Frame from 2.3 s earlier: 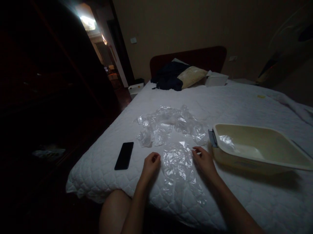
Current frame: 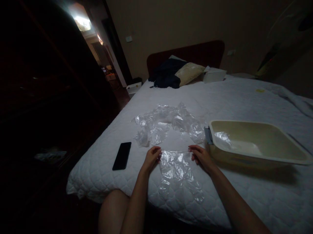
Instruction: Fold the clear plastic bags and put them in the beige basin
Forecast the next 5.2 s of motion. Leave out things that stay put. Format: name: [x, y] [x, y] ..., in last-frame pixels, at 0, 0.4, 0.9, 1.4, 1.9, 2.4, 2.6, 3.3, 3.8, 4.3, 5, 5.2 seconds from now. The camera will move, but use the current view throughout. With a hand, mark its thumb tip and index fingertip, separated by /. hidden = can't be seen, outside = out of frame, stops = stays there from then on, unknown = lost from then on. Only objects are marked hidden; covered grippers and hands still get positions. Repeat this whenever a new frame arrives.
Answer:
clear plastic bag: [179, 173] [179, 173] [179, 175] [178, 172] [178, 172] [178, 173] [178, 173] [178, 174] [179, 173] [175, 178] [178, 174] [177, 174]
left hand: [161, 150]/[161, 149] [149, 148]/[153, 149] [164, 149]/[166, 151] [154, 152]/[153, 152] [163, 158]/[162, 157] [161, 168]/[162, 156] [162, 167]/[162, 156] [161, 165]/[161, 163] [157, 168]/[157, 157] [163, 163]/[167, 164] [160, 165]/[158, 166] [162, 165]/[160, 164]
right hand: [191, 150]/[189, 147] [195, 148]/[194, 147] [184, 148]/[182, 149] [195, 150]/[195, 151] [187, 157]/[189, 157] [187, 161]/[191, 164] [187, 163]/[191, 164] [190, 162]/[189, 162] [193, 161]/[189, 158] [181, 160]/[179, 160] [191, 163]/[191, 160] [187, 163]/[189, 164]

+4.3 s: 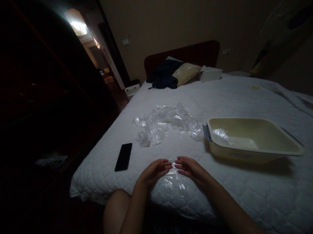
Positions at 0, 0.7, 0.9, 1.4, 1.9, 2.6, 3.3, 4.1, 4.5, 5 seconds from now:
clear plastic bag: [176, 175] [179, 172] [178, 171] [175, 163] [176, 160] [176, 160] [177, 161] [176, 160] [176, 161] [176, 159]
left hand: [164, 161]/[168, 162] [161, 163]/[159, 164] [163, 164]/[161, 163] [165, 160]/[160, 153] [164, 156]/[161, 156] [165, 158]/[163, 158] [165, 161]/[164, 159] [167, 158]/[164, 158] [167, 159]/[164, 160] [166, 157]/[163, 157]
right hand: [182, 158]/[180, 158] [191, 161]/[191, 158] [187, 161]/[189, 161] [188, 154]/[189, 155] [189, 153]/[190, 153] [190, 160]/[191, 159] stops

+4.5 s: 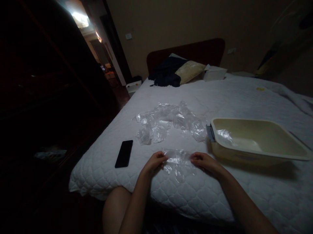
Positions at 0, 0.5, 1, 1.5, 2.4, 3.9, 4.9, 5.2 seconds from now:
clear plastic bag: [178, 161] [178, 158] [178, 159] [178, 158] [179, 169] [179, 171] [185, 170] [174, 159]
left hand: [168, 158]/[165, 158] [167, 156]/[164, 155] [168, 154]/[166, 157] [167, 158]/[165, 157] [165, 162]/[164, 161] [172, 179]/[175, 168] [179, 167]/[178, 166] [174, 155]/[170, 156]
right hand: [191, 160]/[192, 160] [192, 159]/[192, 158] [191, 159]/[191, 158] [192, 159]/[191, 158] [198, 167]/[194, 168] [190, 179]/[184, 167] [203, 164]/[201, 161] [195, 158]/[195, 156]

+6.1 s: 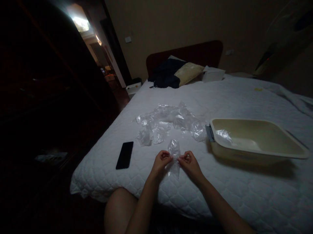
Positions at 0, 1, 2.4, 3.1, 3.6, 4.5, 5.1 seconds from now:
clear plastic bag: [174, 158] [175, 161] [177, 164] [179, 164] [179, 164] stops
left hand: [173, 157]/[169, 155] [174, 158]/[173, 157] [173, 157]/[170, 149] [178, 161]/[176, 154] [177, 161]/[176, 160] [173, 157]/[175, 159] [173, 158]/[173, 160]
right hand: [179, 159]/[185, 158] [180, 159]/[178, 157] [182, 158]/[182, 157] [184, 158]/[183, 154] [183, 158]/[182, 153] [182, 159]/[181, 155] [180, 159]/[179, 157]

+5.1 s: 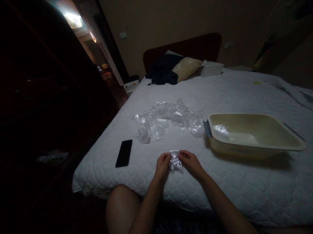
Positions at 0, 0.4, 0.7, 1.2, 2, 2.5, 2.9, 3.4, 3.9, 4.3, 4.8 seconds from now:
clear plastic bag: [175, 161] [174, 161] [174, 159] [196, 141] [228, 128] [221, 130] [221, 131] [218, 133] [217, 135] [221, 132] [221, 132]
right hand: [178, 155]/[177, 153] [178, 155]/[177, 155] [180, 154]/[178, 154] [205, 137]/[202, 137] [235, 122]/[235, 124] [223, 126]/[224, 124] [223, 123]/[225, 119] [212, 133]/[210, 131] [209, 127]/[207, 128] [219, 126]/[215, 125] [191, 129]/[187, 125]

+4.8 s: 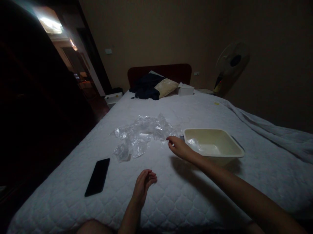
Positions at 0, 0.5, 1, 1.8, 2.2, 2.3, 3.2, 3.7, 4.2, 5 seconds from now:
clear plastic bag: [175, 138] [175, 140] [159, 161] [152, 173] [156, 170] [155, 171] [159, 168] [156, 170] [157, 172] [159, 190]
left hand: [149, 171]/[151, 172] [148, 172]/[151, 173] [152, 173]/[151, 169] [147, 169]/[151, 171] [150, 172]/[147, 176] [149, 171]/[146, 176] [146, 169]/[143, 176] [155, 181]/[144, 168] [146, 170]/[150, 173] [150, 174]/[148, 165]
right hand: [170, 144]/[166, 140] [172, 152]/[167, 149] [165, 154]/[162, 159] [156, 168]/[157, 170] [161, 161]/[159, 162] [163, 159]/[160, 160] [165, 158]/[165, 155] [164, 159]/[164, 160] [164, 159]/[164, 163] [172, 153]/[165, 161]

